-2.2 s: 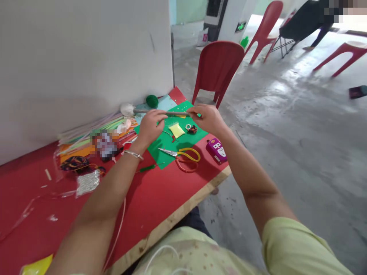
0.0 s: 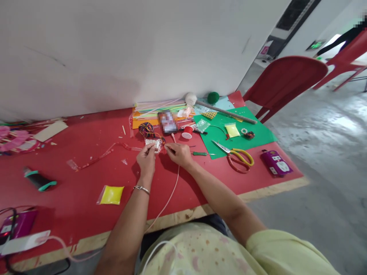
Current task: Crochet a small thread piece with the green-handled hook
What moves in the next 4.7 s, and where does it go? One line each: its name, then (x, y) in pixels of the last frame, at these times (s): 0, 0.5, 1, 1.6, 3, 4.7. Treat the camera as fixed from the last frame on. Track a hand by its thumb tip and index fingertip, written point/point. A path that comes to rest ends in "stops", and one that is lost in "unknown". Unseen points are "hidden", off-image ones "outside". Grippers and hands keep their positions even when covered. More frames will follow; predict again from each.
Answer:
small multicolored crochet thread piece: (162, 142) (162, 142) (162, 142) (162, 142) (151, 155) (159, 156)
clear bag of white beads: (153, 144) (153, 144) (153, 144) (149, 147) (138, 150) (138, 150)
left hand: (154, 147)/(154, 144) (152, 147)/(152, 143) (149, 146)/(150, 143) (150, 152)/(150, 148) (144, 143)/(149, 146) (155, 149)/(157, 155)
right hand: (167, 148)/(164, 146) (166, 149)/(164, 147) (166, 149)/(163, 147) (169, 151)/(172, 151) (150, 160)/(150, 158) (166, 157)/(164, 155)

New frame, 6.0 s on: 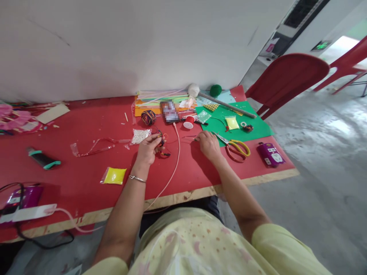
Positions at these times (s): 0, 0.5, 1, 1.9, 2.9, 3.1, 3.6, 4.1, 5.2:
green-handled crochet hook: (195, 139) (192, 137) (200, 137) (218, 135) (218, 135) (201, 127) (185, 139) (186, 143) (184, 139)
left hand: (161, 138)/(160, 135) (163, 138)/(161, 135) (164, 139)/(163, 136) (166, 139)/(165, 137) (168, 141)/(164, 136) (168, 141)/(165, 135) (167, 138)/(165, 138) (164, 138)/(161, 138) (162, 137)/(160, 137)
right hand: (198, 137)/(197, 139) (194, 141)/(193, 139) (198, 140)/(198, 139) (217, 125)/(217, 126) (209, 123)/(215, 121) (193, 126)/(193, 129) (183, 134)/(176, 132) (182, 138)/(178, 134) (184, 133)/(178, 142)

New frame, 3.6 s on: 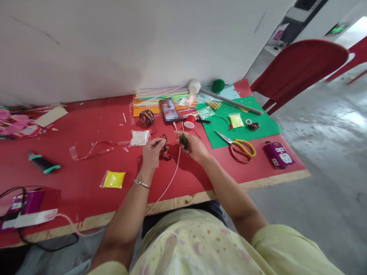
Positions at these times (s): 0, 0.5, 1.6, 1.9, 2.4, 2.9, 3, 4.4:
green-handled crochet hook: (185, 141) (186, 145) (183, 142) (176, 141) (186, 139) (185, 143) stops
left hand: (166, 140)/(164, 139) (163, 140)/(160, 139) (160, 139)/(158, 139) (159, 138)/(158, 140) (159, 139)/(157, 138) (161, 141)/(159, 137) (161, 141)/(159, 137) (164, 143)/(165, 139)
right hand: (182, 135)/(175, 133) (181, 140)/(177, 135) (183, 135)/(177, 144) (176, 140)/(169, 140) (182, 139)/(176, 138) (178, 141)/(177, 142) (177, 142)/(174, 142) (176, 142)/(172, 140)

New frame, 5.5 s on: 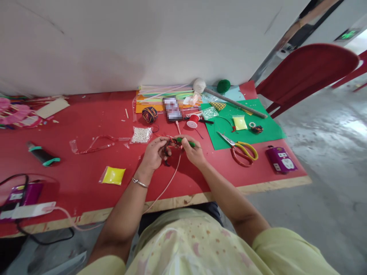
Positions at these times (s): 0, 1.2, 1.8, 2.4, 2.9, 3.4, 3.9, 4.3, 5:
green-handled crochet hook: (185, 141) (183, 142) (176, 138) (174, 138) (174, 132) (165, 129) (162, 128) (159, 127) (167, 135)
small multicolored crochet thread piece: (167, 149) (166, 150) (162, 149) (158, 149) (155, 149) (152, 147) (149, 145) (143, 143) (150, 148)
left hand: (168, 142)/(168, 140) (168, 140)/(168, 144) (163, 136)/(163, 139) (161, 136)/(160, 140) (157, 135)/(158, 138) (152, 133)/(154, 135) (149, 133)/(147, 137) (141, 130)/(139, 137) (153, 134)/(151, 140)
right hand: (182, 139)/(175, 138) (183, 137)/(173, 141) (170, 148)/(168, 142) (174, 142)/(173, 145) (176, 137)/(178, 132) (155, 143)/(160, 138) (164, 133)/(162, 129) (161, 135)/(160, 131) (175, 125)/(170, 113)

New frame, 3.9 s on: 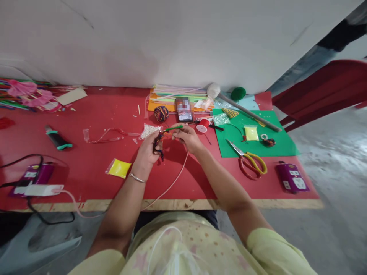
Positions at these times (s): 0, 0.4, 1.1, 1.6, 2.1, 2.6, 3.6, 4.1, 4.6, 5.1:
green-handled crochet hook: (173, 128) (170, 127) (177, 135) (185, 143) (189, 143) (194, 139) stops
small multicolored crochet thread piece: (158, 144) (153, 141) (159, 147) (166, 150) (169, 152) (173, 150) (173, 148) stops
clear bag of white beads: (150, 131) (150, 131) (150, 131) (150, 131) (150, 131) (152, 133) (148, 124) (150, 112) (152, 100) (151, 100)
bag of bright yellow material: (119, 168) (119, 168) (119, 168) (119, 168) (119, 168) (119, 168) (119, 168) (119, 168) (119, 168) (126, 159)
red and clear plastic strip: (109, 135) (109, 135) (109, 135) (109, 135) (109, 135) (109, 135) (109, 135) (105, 135) (100, 134) (121, 125)
left hand: (161, 131)/(157, 135) (153, 128)/(149, 134) (164, 133)/(161, 139) (172, 139)/(169, 142) (171, 138)/(169, 142) (160, 142)/(157, 137) (148, 128)/(150, 130) unknown
right hand: (175, 134)/(173, 130) (171, 135)/(171, 131) (186, 127)/(183, 115) (181, 138)/(178, 143) (180, 141)/(178, 142) (185, 137)/(182, 139) stops

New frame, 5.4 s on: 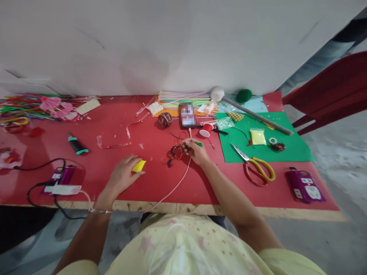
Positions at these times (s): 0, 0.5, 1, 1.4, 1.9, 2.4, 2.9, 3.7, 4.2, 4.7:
green-handled crochet hook: (196, 144) (202, 141) (204, 126) (203, 126) (191, 123) (197, 125) (196, 123) (197, 124) (197, 127) (196, 130)
small multicolored crochet thread piece: (175, 153) (180, 148) (184, 131) (184, 131) (178, 130) (181, 131) stops
bag of bright yellow material: (138, 166) (134, 164) (130, 161) stops
left hand: (143, 171)/(142, 160) (177, 117)/(176, 124) (186, 130)/(187, 127) (186, 125)/(185, 127) (179, 121)/(178, 124) (185, 125)/(186, 127) (183, 124)/(183, 126) (183, 122)/(184, 126) (183, 123)/(184, 127) (183, 125)/(186, 128)
right hand: (186, 142)/(184, 144) (190, 138)/(189, 138) (194, 122)/(191, 123) (194, 122)/(190, 123) (189, 129)/(187, 128) (189, 125)/(192, 124) (189, 124)/(187, 128) (193, 127)/(190, 121) (192, 127)/(191, 127) (189, 128)/(189, 131)

